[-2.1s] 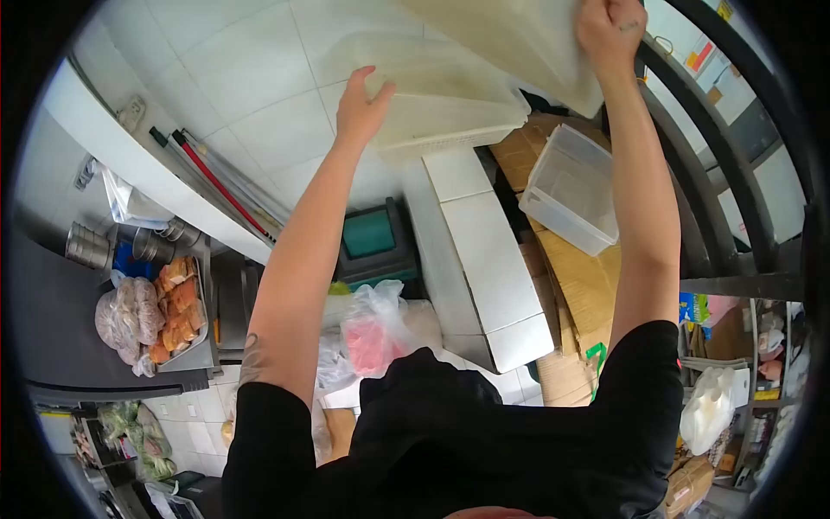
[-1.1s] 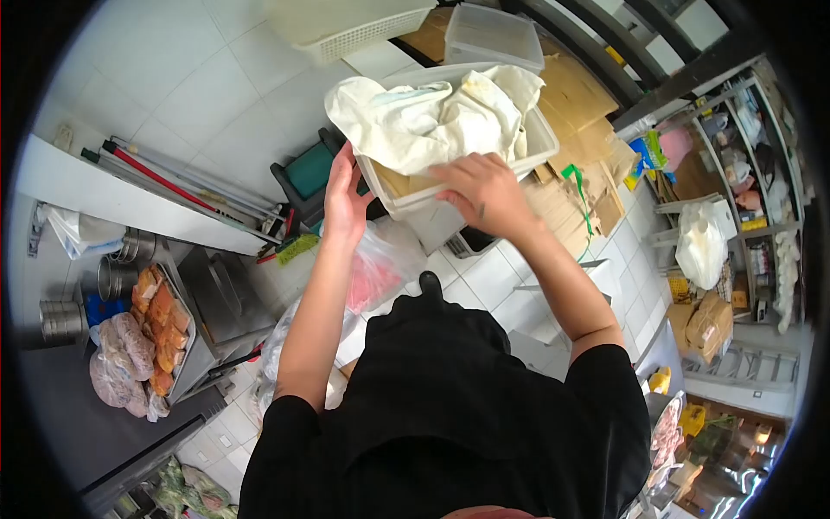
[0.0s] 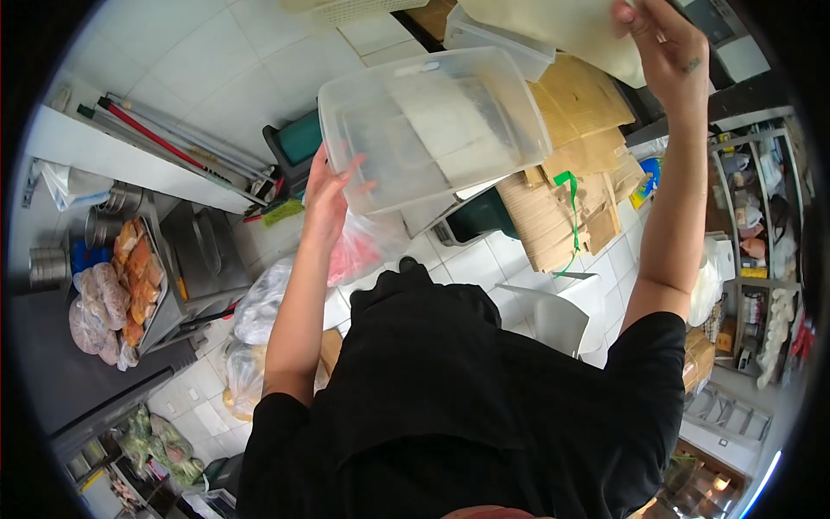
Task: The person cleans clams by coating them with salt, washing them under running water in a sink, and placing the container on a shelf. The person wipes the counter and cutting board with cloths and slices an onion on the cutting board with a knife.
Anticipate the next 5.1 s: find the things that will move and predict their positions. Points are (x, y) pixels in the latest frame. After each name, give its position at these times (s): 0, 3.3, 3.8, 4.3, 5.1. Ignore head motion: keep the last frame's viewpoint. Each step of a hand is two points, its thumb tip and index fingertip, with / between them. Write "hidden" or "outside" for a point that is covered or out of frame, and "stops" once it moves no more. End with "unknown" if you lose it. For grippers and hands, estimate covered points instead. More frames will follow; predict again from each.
large translucent plastic tub: (434, 130) (444, 143) (444, 143) (444, 143) (365, 169)
crumpled cream cloth: (564, 19) hidden hidden (479, 23) (479, 23)

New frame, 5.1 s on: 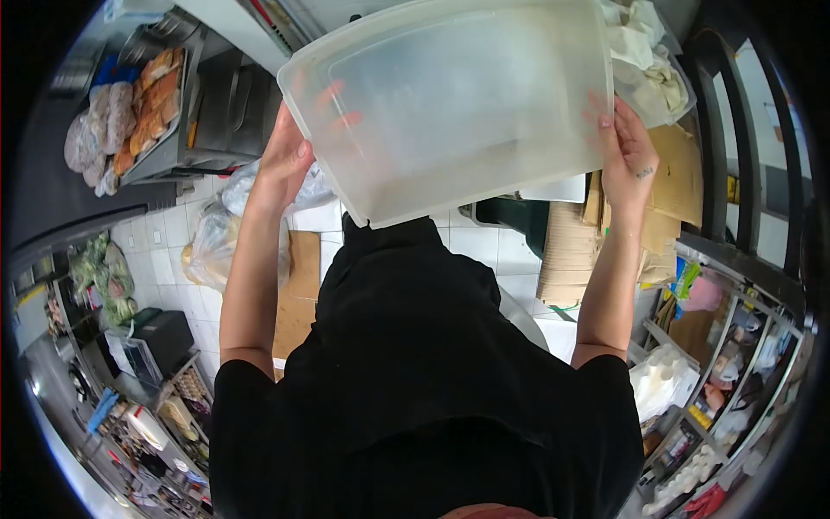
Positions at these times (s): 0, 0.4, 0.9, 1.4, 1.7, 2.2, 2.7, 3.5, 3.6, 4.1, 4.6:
large translucent plastic tub: (447, 110) (336, 126) (211, 175) (232, 160) (331, 76) (559, 132) (383, 120) (106, 355) (96, 375) (89, 409) (87, 436)
left hand: (312, 144)/(310, 73) (197, 217)/(205, 139) (139, 266)/(144, 208) (163, 239)/(164, 193) (212, 192)/(153, 131) (435, 201)/(466, 204) (307, 276)/(235, 280) (124, 405)/(106, 415) (108, 416)/(92, 423) (108, 458)/(98, 456) (127, 479)/(121, 478)
right hand: (606, 116)/(608, 98) (487, 102)/(499, 71) (231, 146)/(226, 106) (265, 112)/(263, 76) (577, 44)/(530, 14) (649, 205)/(645, 189) (568, 87)/(552, 80) (73, 309)/(72, 291) (75, 328)/(70, 314) (97, 400)/(95, 387) (114, 425)/(115, 420)

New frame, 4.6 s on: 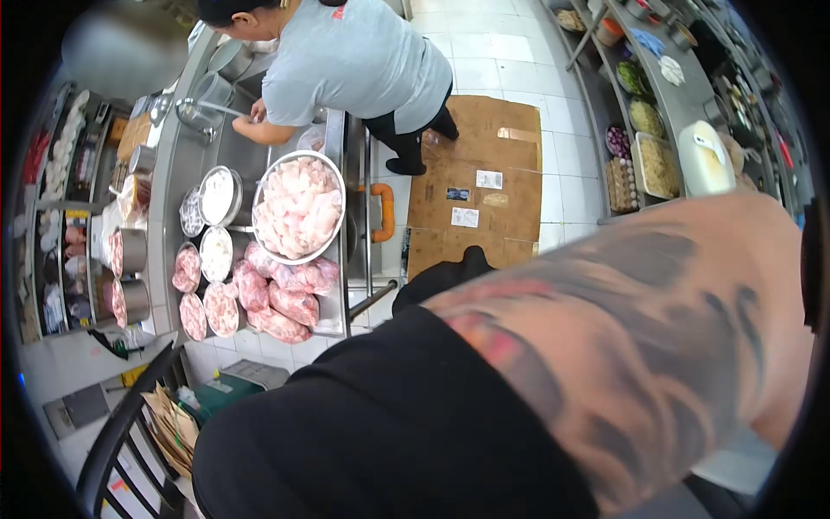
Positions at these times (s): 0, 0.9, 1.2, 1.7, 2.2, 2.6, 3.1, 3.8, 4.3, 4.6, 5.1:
large translucent plastic tub: (739, 465) (646, 195) (636, 137) (644, 77) (558, 17) (515, 25) (499, 18) (495, 26) outside outside (566, 8)
thin plastic clam bag: hidden hidden hidden (387, 88) (387, 88) (387, 88) (387, 87) (433, 22) outside outside outside
left hand: (779, 333)/(796, 332) (451, 240)/(441, 232) (442, 245)/(432, 248) (519, 32)/(515, 32) (464, 51)/(460, 54) (409, 73)/(407, 77) (399, 87)/(397, 91) (432, 19)/(427, 25) outside outside outside
right hand: (676, 427)/(682, 406) (658, 252)/(655, 246) (645, 174)/(633, 174) (645, 101)/(639, 103) (588, 26)/(582, 29) (541, 10)/(539, 18) outside/(520, 4) (523, 18)/(524, 8) outside outside (592, 19)/(604, 24)

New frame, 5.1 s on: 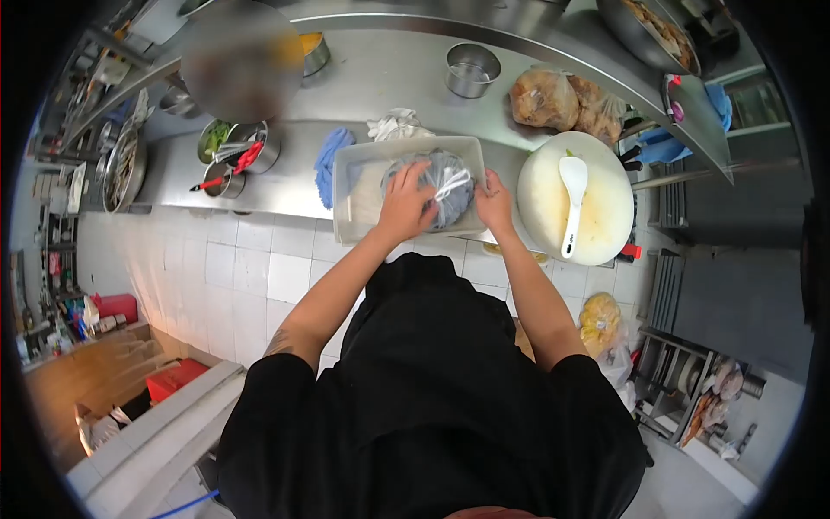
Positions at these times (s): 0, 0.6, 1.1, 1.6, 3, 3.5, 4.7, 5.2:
thin plastic clam bag: (434, 188) (420, 196) (420, 200) (417, 198) (417, 186) (415, 191) (394, 180) (394, 162)
pile of clams: hidden hidden (413, 170) (394, 167) (382, 172) (404, 194) (412, 208) (412, 208)
left hand: (434, 204)/(430, 198) (414, 203)/(410, 165) (405, 201)/(389, 178) (385, 195)/(359, 173) (389, 185)/(384, 185) (410, 186)/(405, 174) (386, 184)/(373, 164) (363, 190)/(365, 180)
right hand: (480, 186)/(486, 169) (438, 192)/(437, 181) (439, 180)/(430, 164) (452, 180)/(463, 149) (458, 179)/(461, 176) (431, 168)/(436, 165) (423, 155)/(427, 154) (421, 150)/(423, 134)

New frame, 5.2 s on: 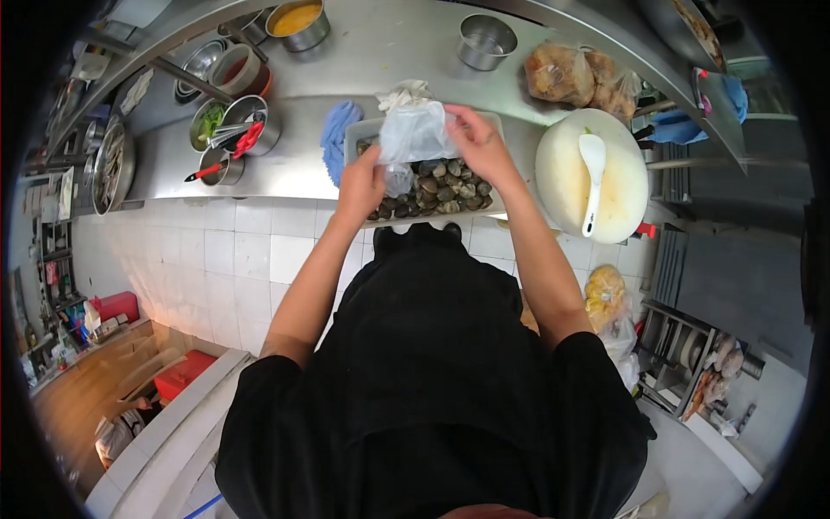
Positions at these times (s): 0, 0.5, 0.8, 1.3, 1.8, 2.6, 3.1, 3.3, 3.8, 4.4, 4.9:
large translucent plastic tub: (425, 169) (425, 169) (425, 169) (425, 169) (425, 169) (425, 169) (425, 169) (425, 169) (430, 168) (472, 165) (472, 165)
thin plastic clam bag: (415, 139) (432, 162) (423, 146) (432, 143) (446, 138) (722, 213) hidden hidden hidden hidden hidden
pile of clams: (434, 187) (434, 187) (434, 187) (434, 187) (434, 187) (441, 168) (435, 166) (435, 171) (437, 171) (474, 160) (474, 160)
left hand: (381, 169)/(382, 159) (413, 167)/(411, 153) (396, 141)/(396, 135) (401, 136)/(405, 122) (426, 129)/(423, 117) (459, 170)/(443, 148) (418, 160)/(392, 139) (466, 173)/(441, 138) (381, 193)/(392, 167) (419, 195)/(385, 198) (702, 175)/(697, 155)
right hand: (446, 127)/(447, 110) (434, 146)/(431, 151) (436, 138)/(440, 130) (443, 142)/(448, 127) (449, 147)/(455, 120) (727, 215)/(735, 211) (696, 187)/(697, 179) (661, 195)/(661, 181) (492, 191)/(497, 178) (640, 299)/(632, 289) (681, 274)/(681, 270)

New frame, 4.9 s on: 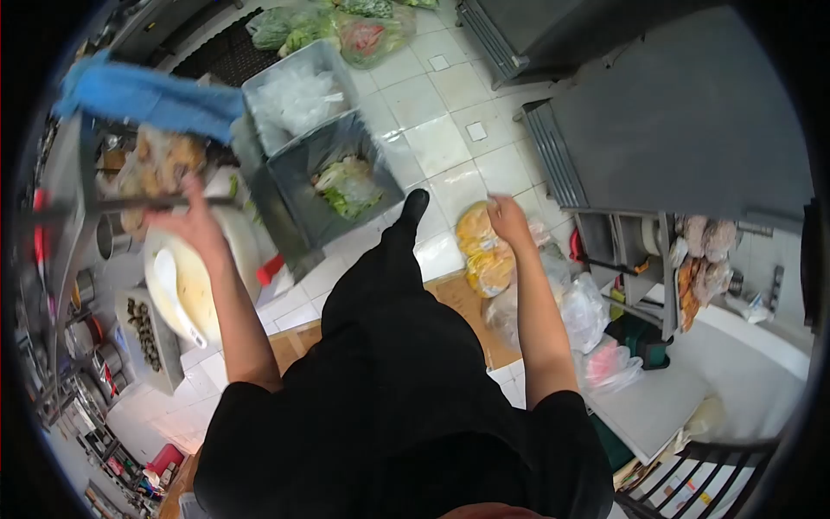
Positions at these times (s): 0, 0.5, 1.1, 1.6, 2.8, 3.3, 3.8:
left hand: (191, 175)/(143, 198) (148, 220)/(154, 225) (150, 218)/(150, 256) (292, 26)/(281, 37) outside outside outside
right hand: (489, 206)/(491, 195) (564, 210)/(561, 211) outside outside outside outside unknown

